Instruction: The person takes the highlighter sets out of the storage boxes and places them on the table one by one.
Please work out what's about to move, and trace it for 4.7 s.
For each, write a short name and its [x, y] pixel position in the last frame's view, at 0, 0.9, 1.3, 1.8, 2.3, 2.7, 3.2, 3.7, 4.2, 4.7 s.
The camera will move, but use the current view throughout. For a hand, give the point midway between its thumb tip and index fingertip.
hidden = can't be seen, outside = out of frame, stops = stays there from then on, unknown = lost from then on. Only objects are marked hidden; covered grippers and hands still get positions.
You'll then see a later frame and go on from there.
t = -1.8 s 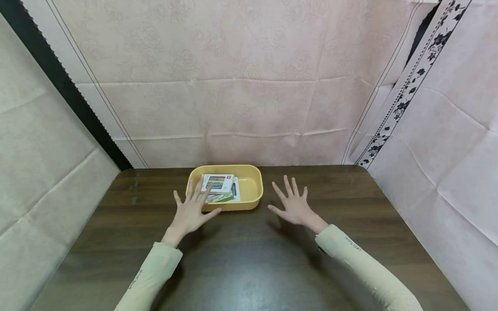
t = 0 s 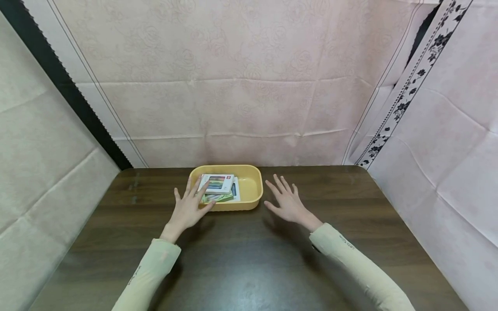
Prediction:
left hand: [211, 191] [208, 190] [205, 187] [200, 186] [197, 184] [194, 182] [194, 180] unknown

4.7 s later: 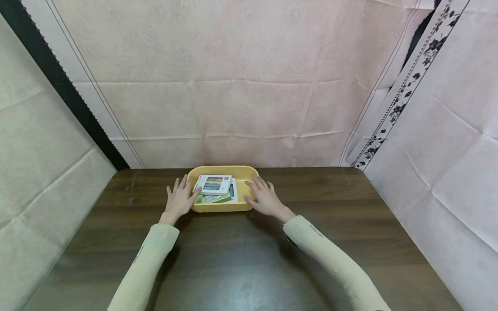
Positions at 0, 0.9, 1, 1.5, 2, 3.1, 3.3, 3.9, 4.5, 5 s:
right hand: [244, 190] [239, 189] [238, 188] [234, 187] [231, 186] [225, 186] [225, 186] [221, 187] stops

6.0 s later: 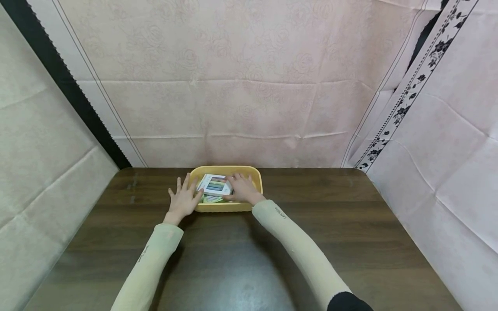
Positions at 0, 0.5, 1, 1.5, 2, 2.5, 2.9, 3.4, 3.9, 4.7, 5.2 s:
white box of multicolored highlighters: [216, 184] [218, 184] [219, 185] [222, 185] [223, 185] [224, 186] [227, 186] [228, 186] [230, 185] [234, 187] [235, 187]
right hand: [222, 188] [224, 188] [224, 190] [227, 190] [229, 189] [230, 189] [231, 189] [233, 189] [234, 189] [238, 190] [240, 191]

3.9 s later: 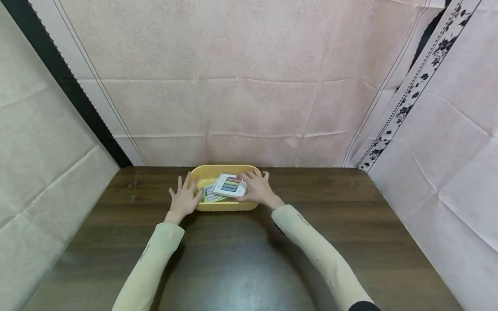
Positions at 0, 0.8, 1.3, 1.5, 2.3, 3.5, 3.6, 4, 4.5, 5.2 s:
white box of multicolored highlighters: [230, 185] [235, 186] [236, 187] [237, 186] [244, 186] [257, 187] [259, 187] [264, 186] [269, 185] [279, 186]
right hand: [235, 188] [238, 189] [241, 190] [242, 189] [249, 189] [264, 193] [265, 193] [270, 192] [278, 192] [287, 195]

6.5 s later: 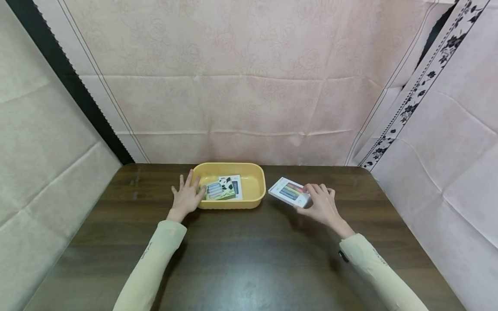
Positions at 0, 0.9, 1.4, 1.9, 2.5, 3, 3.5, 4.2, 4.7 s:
white box of multicolored highlighters: [290, 192] [289, 199] [288, 201] [289, 202] stops
right hand: [297, 200] [295, 206] [295, 208] [294, 209] [293, 213] [292, 215] [292, 217] [289, 216] [286, 217]

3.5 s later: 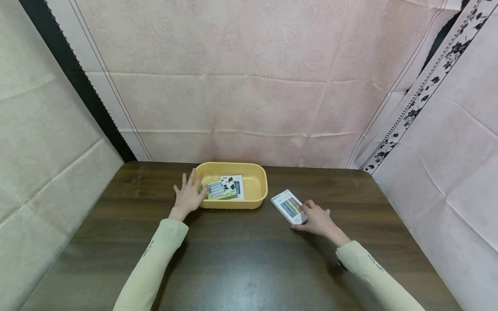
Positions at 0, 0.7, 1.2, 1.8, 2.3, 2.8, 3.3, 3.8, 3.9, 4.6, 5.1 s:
white box of multicolored highlighters: [289, 206] [289, 206] [288, 206] [286, 204] [286, 198] stops
right hand: [293, 218] [290, 217] [288, 218] [285, 217] [284, 209] [283, 206] [283, 204] [285, 200] [285, 199] [278, 191] [271, 191]

